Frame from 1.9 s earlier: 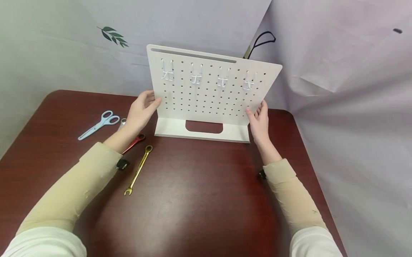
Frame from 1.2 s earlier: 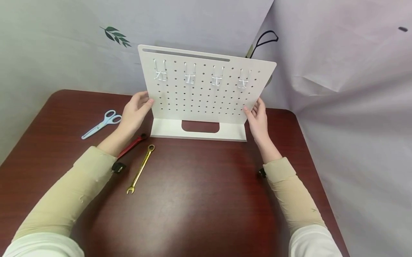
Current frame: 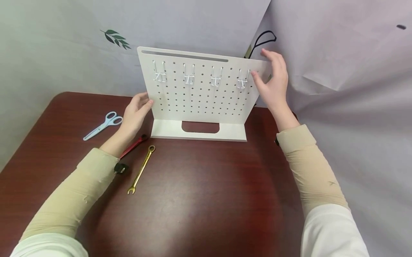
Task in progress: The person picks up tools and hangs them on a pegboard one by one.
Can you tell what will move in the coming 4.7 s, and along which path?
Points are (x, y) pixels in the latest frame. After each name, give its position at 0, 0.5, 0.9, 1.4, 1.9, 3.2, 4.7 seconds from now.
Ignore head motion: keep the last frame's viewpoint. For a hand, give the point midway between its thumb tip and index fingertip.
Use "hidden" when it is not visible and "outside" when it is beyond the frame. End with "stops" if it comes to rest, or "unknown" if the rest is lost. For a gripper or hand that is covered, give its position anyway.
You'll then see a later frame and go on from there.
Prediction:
light blue scissors: (104, 125) (104, 125) (104, 125) (104, 125) (104, 125) (107, 123) (120, 107)
left hand: (144, 95) (142, 94) (139, 97) (116, 103) (98, 115) (95, 126) (113, 111)

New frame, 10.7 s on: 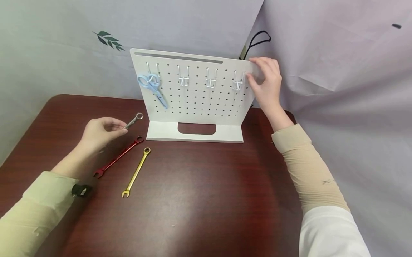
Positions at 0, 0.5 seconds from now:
silver wrench: (124, 129) (151, 123)
left hand: (121, 129) (148, 121)

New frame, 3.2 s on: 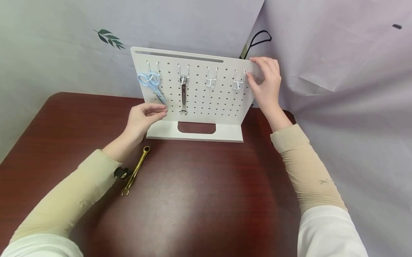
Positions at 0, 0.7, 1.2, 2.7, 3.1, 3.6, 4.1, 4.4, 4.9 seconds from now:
red wrench: hidden (119, 155) (119, 155) (120, 154) (121, 154) (125, 146) (153, 133) (175, 126) hidden
left hand: (161, 109) (136, 130) (125, 144) (121, 151) (122, 150) (127, 142) (153, 129) (176, 122) unknown

